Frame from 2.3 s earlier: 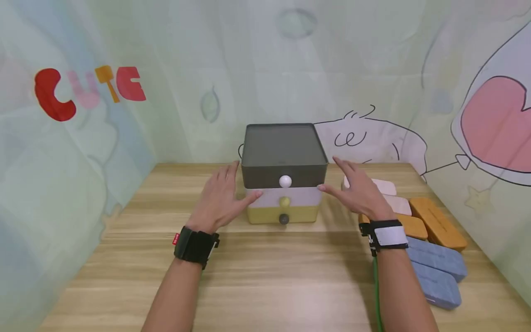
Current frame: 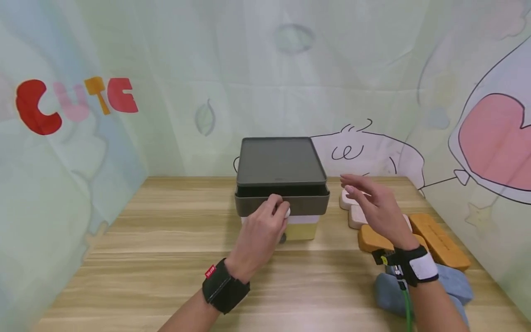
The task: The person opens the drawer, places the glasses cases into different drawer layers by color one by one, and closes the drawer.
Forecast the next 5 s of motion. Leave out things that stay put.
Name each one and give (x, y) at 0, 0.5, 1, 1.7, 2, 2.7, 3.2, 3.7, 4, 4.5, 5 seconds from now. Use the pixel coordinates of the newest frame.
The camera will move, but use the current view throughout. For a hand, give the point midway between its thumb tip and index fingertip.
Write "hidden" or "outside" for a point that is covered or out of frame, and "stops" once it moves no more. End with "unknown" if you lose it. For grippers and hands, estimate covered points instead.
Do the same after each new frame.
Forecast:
dark gray drawer with white knob: (282, 200) (282, 201) (282, 202) (284, 204) (284, 206) (285, 208) (285, 210) (285, 211) (286, 212) stops
left hand: (278, 212) (277, 213) (277, 214) (279, 218) (279, 221) (281, 226) (281, 229) (282, 231) (281, 234) (282, 238) (282, 243)
right hand: (332, 182) (310, 178) stops

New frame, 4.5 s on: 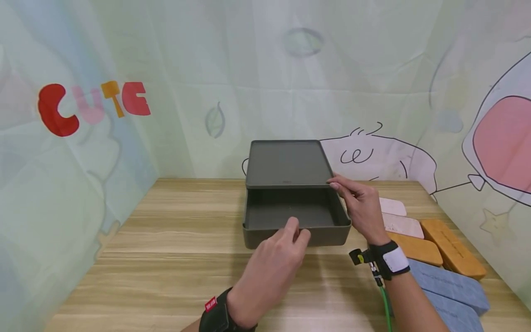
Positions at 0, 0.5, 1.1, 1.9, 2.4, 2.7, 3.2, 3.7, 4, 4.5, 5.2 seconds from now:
dark gray drawer with white knob: (295, 217) (296, 219) (296, 222) (297, 226) (297, 228) (297, 230) stops
blue glasses case: (445, 314) (445, 314) (445, 314) (445, 314) (445, 314) (445, 314) (445, 314) (445, 314) (445, 314) (445, 314) (428, 310)
left hand: (291, 240) (291, 246) (293, 252) (293, 260) (295, 265) (298, 268) stops
right hand: (320, 183) (319, 183) (320, 183) (320, 182) (320, 182) (320, 182) (320, 180) (332, 188) (350, 212) (383, 261) (412, 305)

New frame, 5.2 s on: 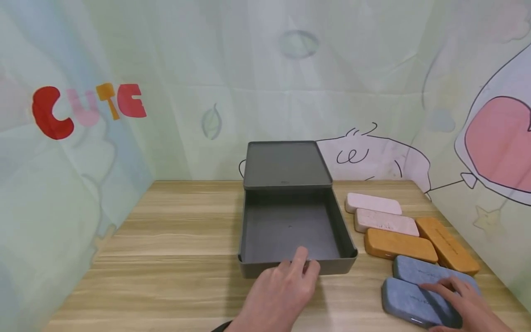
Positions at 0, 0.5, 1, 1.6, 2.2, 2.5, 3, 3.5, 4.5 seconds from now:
blue glasses case: (424, 305) (425, 306) (426, 307) (428, 302) (426, 288) (425, 279) (418, 260) (398, 242) hidden
right hand: (409, 302) (407, 304) (406, 310) (406, 301) (407, 286) (408, 275) (406, 256) (398, 240) (352, 220)

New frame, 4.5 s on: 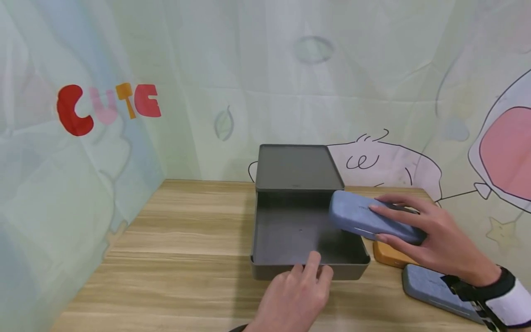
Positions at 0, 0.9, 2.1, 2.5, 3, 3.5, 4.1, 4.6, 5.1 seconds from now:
blue glasses case: (377, 219) (337, 209) (303, 214) (304, 216) (305, 218) (305, 217) (305, 213) (304, 208) (304, 206)
right hand: (364, 225) (327, 217) (291, 219) (291, 220) (293, 223) (296, 224) (297, 220) (296, 213) (295, 212)

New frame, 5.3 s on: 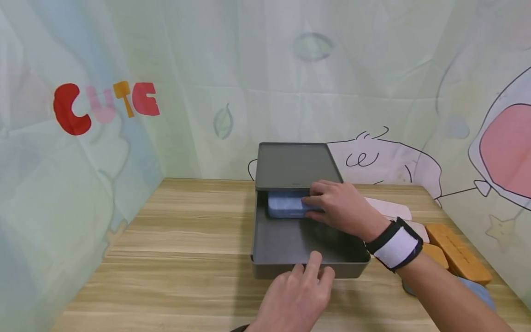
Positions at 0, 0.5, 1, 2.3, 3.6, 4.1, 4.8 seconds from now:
right hand: (294, 209) (318, 207) (339, 215) (395, 247) (417, 279) (416, 284) (413, 281)

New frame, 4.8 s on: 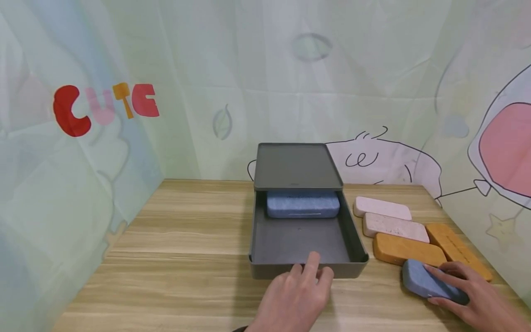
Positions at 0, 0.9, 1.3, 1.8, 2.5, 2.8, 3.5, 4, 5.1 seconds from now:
blue glasses case: (441, 284) (443, 278) (442, 276) (440, 271) (437, 265) (434, 263) (430, 258) (430, 254) (422, 247)
right hand: (413, 281) (412, 274) (410, 271) (410, 267) (408, 263) (407, 262) (404, 260) (403, 257) (398, 247)

